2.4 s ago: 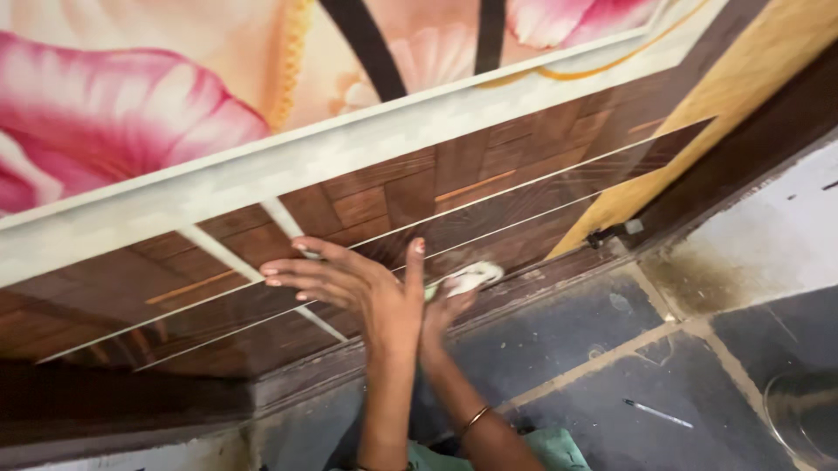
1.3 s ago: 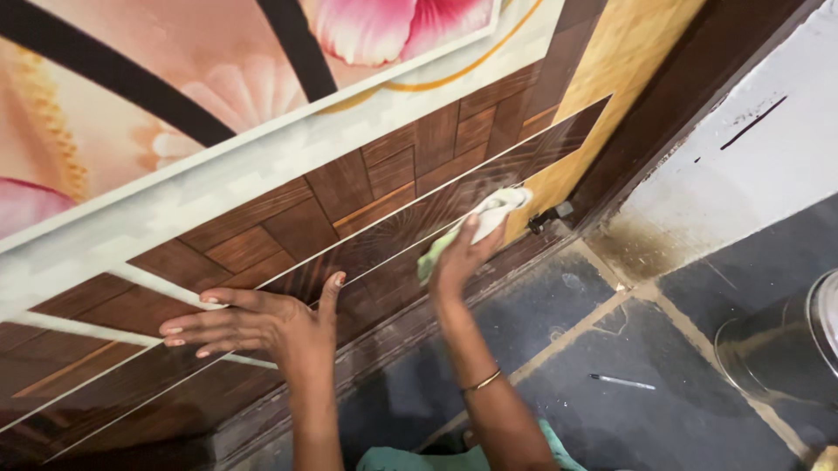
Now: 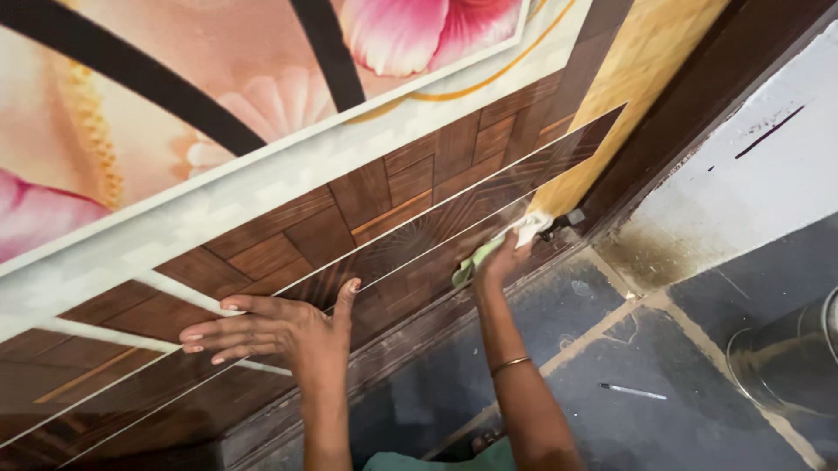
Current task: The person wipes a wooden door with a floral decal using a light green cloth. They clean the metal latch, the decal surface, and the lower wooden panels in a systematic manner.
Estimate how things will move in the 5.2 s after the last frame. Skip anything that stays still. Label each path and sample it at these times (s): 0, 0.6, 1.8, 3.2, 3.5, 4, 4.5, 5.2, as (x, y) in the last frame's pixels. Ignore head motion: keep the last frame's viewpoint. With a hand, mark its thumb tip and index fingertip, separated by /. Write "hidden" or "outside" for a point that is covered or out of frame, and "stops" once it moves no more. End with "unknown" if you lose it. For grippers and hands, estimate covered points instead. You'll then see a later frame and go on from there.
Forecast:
light green cloth: (504, 241) (509, 220) (535, 217) (557, 203) (506, 248) (506, 260) (441, 296) (405, 293)
left hand: (353, 283)/(222, 304) (347, 280)/(212, 312) (348, 283)/(214, 312) (350, 283)/(215, 313) (354, 282)/(215, 312) (354, 286)/(224, 311) (349, 287)/(223, 298) (185, 365)/outside
right hand: (515, 231)/(527, 224) (525, 207)/(543, 194) (525, 218)/(559, 212) (539, 211)/(570, 203) (494, 253)/(520, 249) (511, 249)/(531, 249) (436, 294)/(465, 292) (370, 302)/(412, 293)

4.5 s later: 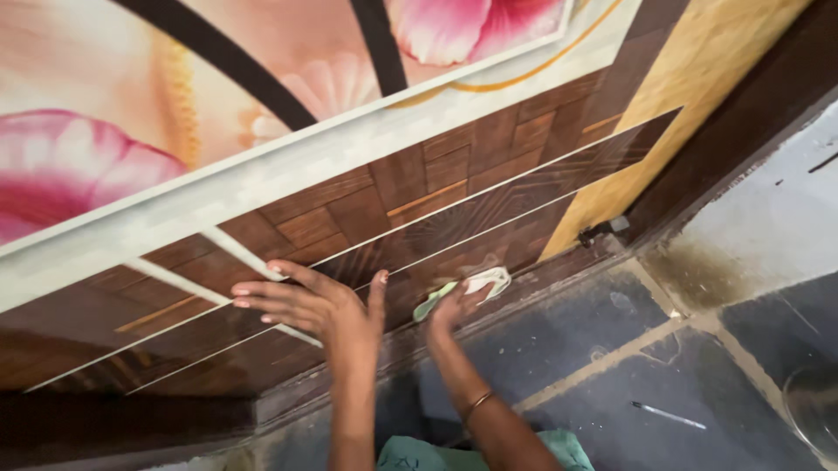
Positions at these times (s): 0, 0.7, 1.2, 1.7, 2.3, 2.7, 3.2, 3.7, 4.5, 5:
light green cloth: (469, 287) (435, 278) (373, 333) (284, 382) outside outside (179, 439) (91, 459) (245, 427) (294, 422)
left hand: (384, 266)/(271, 266) (234, 324)/(59, 374) (148, 366)/outside (27, 468)/outside outside outside outside outside (215, 357)/(16, 389) (301, 316)/(176, 305)
right hand: (464, 284)/(493, 284) (401, 284)/(442, 279) (356, 329)/(388, 326) (280, 373)/(312, 363) outside outside outside/(176, 435) outside (264, 397)/(263, 385) (316, 374)/(311, 362)

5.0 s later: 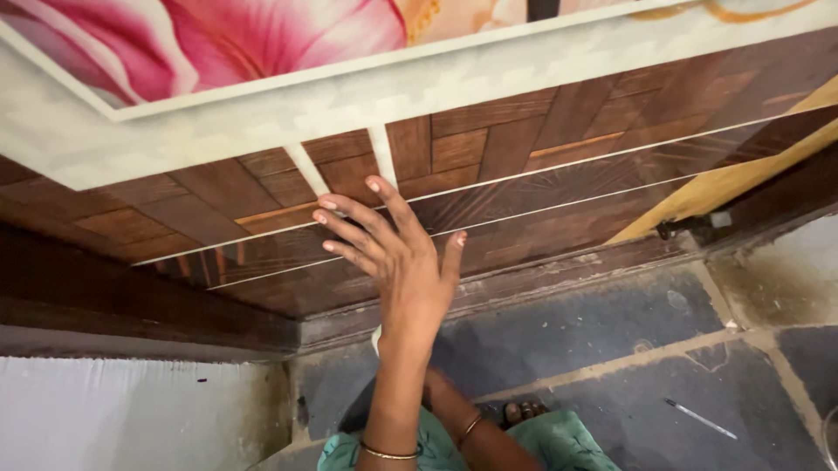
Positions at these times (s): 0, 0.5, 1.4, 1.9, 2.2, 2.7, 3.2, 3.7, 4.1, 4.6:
light green cloth: (377, 340) (467, 269) (477, 294) (562, 241) (571, 244) (526, 274) (604, 226) (547, 269) (616, 215) (639, 217)
left hand: (469, 228)/(370, 181) (463, 234)/(381, 184) (446, 230)/(364, 205) (482, 224)/(364, 202) (477, 222)/(379, 206) (481, 226)/(382, 206) (482, 219)/(379, 202) (483, 221)/(383, 202) (484, 221)/(379, 202) (493, 220)/(383, 202)
right hand: (407, 302)/(400, 290) (430, 272)/(468, 260) (498, 278)/(511, 271) (567, 236)/(601, 224) (567, 245)/(604, 235) (557, 258)/(567, 250) (601, 223)/(633, 212) (584, 251)/(595, 247) (595, 218)/(643, 199) (631, 223)/(668, 204)

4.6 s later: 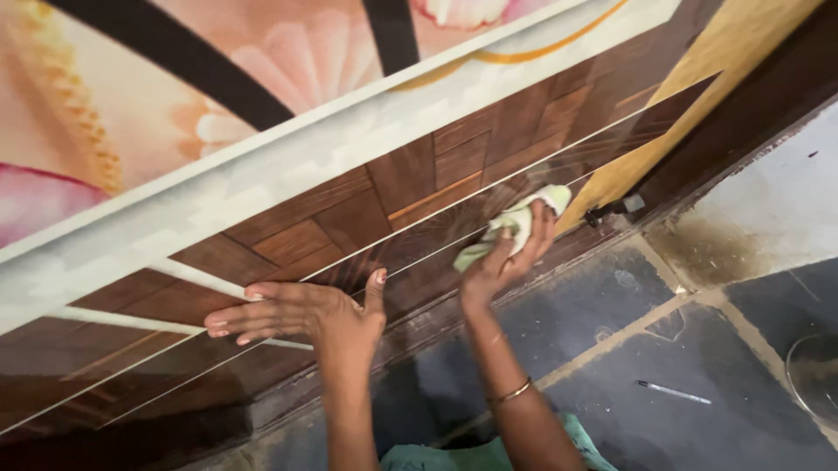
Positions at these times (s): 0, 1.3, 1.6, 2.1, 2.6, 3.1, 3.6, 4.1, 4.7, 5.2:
light green cloth: (516, 222) (546, 221) (548, 240) (541, 251) (457, 315) (558, 247) (470, 302) (576, 250) (572, 317) (551, 230)
dark metal door latch: (606, 213) (606, 213) (606, 213) (606, 213) (606, 213) (606, 213) (606, 213) (587, 221) (591, 245) (598, 238)
left hand: (378, 267)/(245, 293) (434, 301)/(385, 280) (430, 299)/(381, 285) (430, 308)/(385, 288) (432, 318)/(397, 279) (431, 324)/(403, 282) (433, 318)/(393, 283) (431, 322)/(393, 283) (433, 321)/(396, 281) (436, 331)/(410, 285)
right hand: (510, 231)/(538, 202) (541, 250)/(524, 235) (524, 269)/(557, 231) (540, 254)/(548, 239) (460, 324)/(459, 301) (527, 267)/(569, 235) (476, 327)/(472, 305) (578, 252)/(619, 199) (582, 303)/(603, 274) (529, 254)/(560, 227)

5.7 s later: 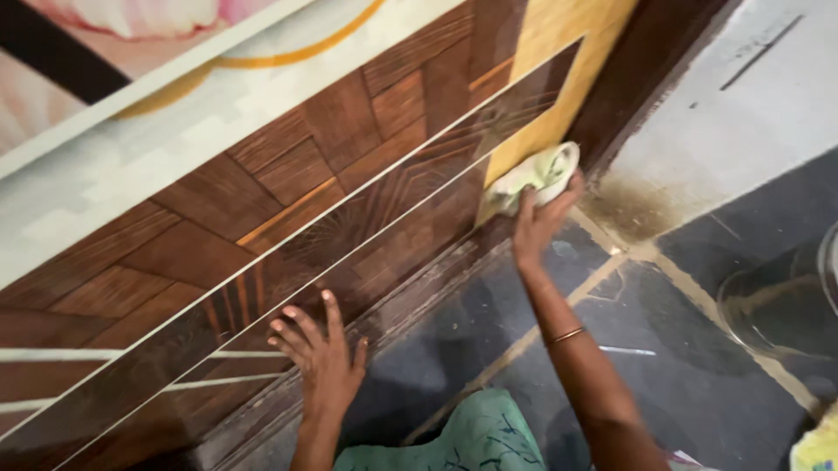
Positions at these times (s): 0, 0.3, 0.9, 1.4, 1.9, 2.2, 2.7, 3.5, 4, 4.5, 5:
light green cloth: (538, 177) (556, 148) (530, 189) (463, 245) (410, 269) (407, 267) (382, 302) (354, 314) (347, 326) (338, 320) (329, 325)
left hand: (366, 339)/(325, 296) (368, 339)/(329, 298) (372, 336)/(322, 298) (374, 338)/(332, 296) (370, 338)/(321, 300) (369, 345)/(329, 300) (366, 349)/(331, 303) (354, 361)/(324, 308) (416, 380)/(383, 328) (349, 318)/(319, 328) (298, 339)/(319, 314)
right hand: (529, 193)/(572, 170) (534, 172)/(565, 141) (528, 206)/(547, 183) (458, 259)/(476, 234) (411, 272)/(425, 247) (407, 277)/(418, 253) (384, 312)/(390, 286) (354, 328)/(357, 301) (358, 323)/(358, 303) (365, 323)/(357, 310) (374, 323)/(364, 316)

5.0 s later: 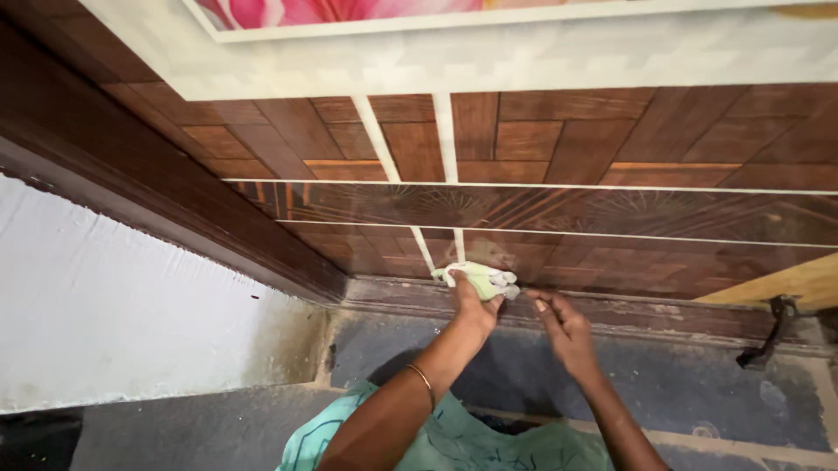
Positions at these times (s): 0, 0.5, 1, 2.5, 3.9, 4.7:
light green cloth: (479, 279) (385, 272) (384, 274) outside (152, 278) (231, 319)
left hand: (452, 270)/(477, 265) (360, 263)/(364, 256) (362, 271)/(371, 265) outside (160, 296)/(158, 309) (178, 286)/(118, 263)
right hand: (539, 305)/(532, 294) (538, 306)/(531, 296) (533, 311)/(527, 300) (8, 343)/(9, 313) (151, 306)/(138, 262) (265, 314)/(265, 289)

